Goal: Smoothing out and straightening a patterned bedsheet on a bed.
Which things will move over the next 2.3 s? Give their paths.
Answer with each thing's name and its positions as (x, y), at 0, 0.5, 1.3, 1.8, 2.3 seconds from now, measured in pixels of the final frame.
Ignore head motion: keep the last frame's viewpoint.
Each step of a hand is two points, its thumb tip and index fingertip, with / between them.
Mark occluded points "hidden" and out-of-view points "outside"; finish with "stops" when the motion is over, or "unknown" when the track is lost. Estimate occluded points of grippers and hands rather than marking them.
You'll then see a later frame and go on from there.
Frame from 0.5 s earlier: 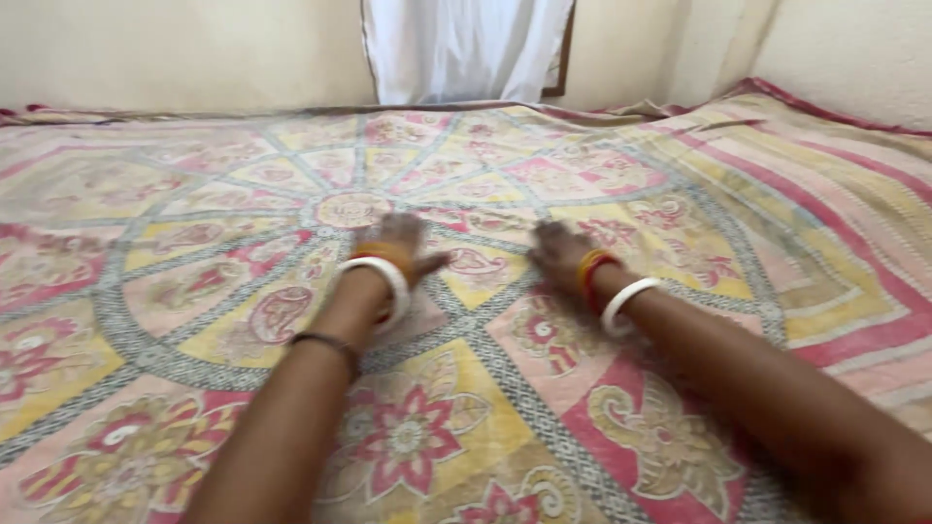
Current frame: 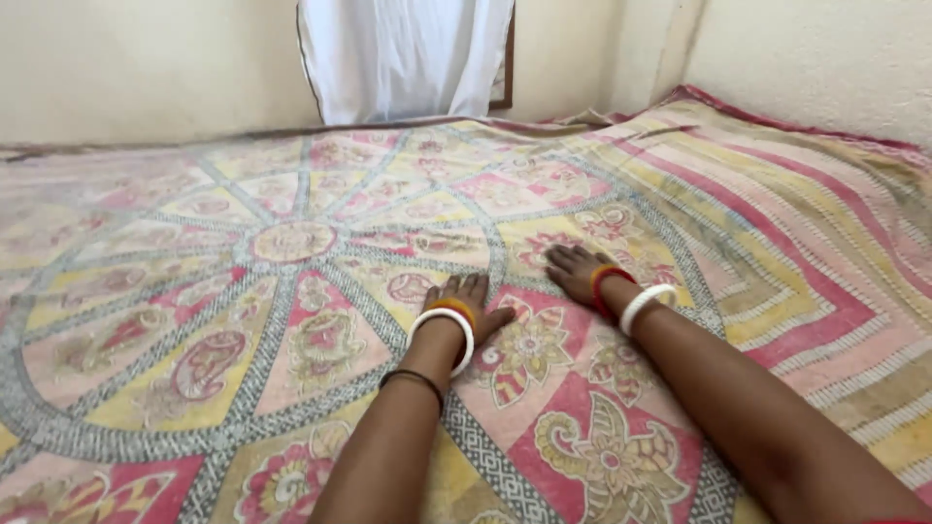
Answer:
patterned pink and yellow bedsheet: (466, 313) (489, 301) (493, 303) (477, 285) (483, 296)
left hand: (514, 312)/(482, 274) (500, 298)/(465, 267) (485, 268)/(464, 247) (460, 266)/(439, 249) (461, 267)/(434, 249)
right hand: (551, 280)/(543, 265) (685, 264)/(677, 254) (653, 252)/(650, 241) (467, 249)/(462, 240) (631, 229)/(636, 220)

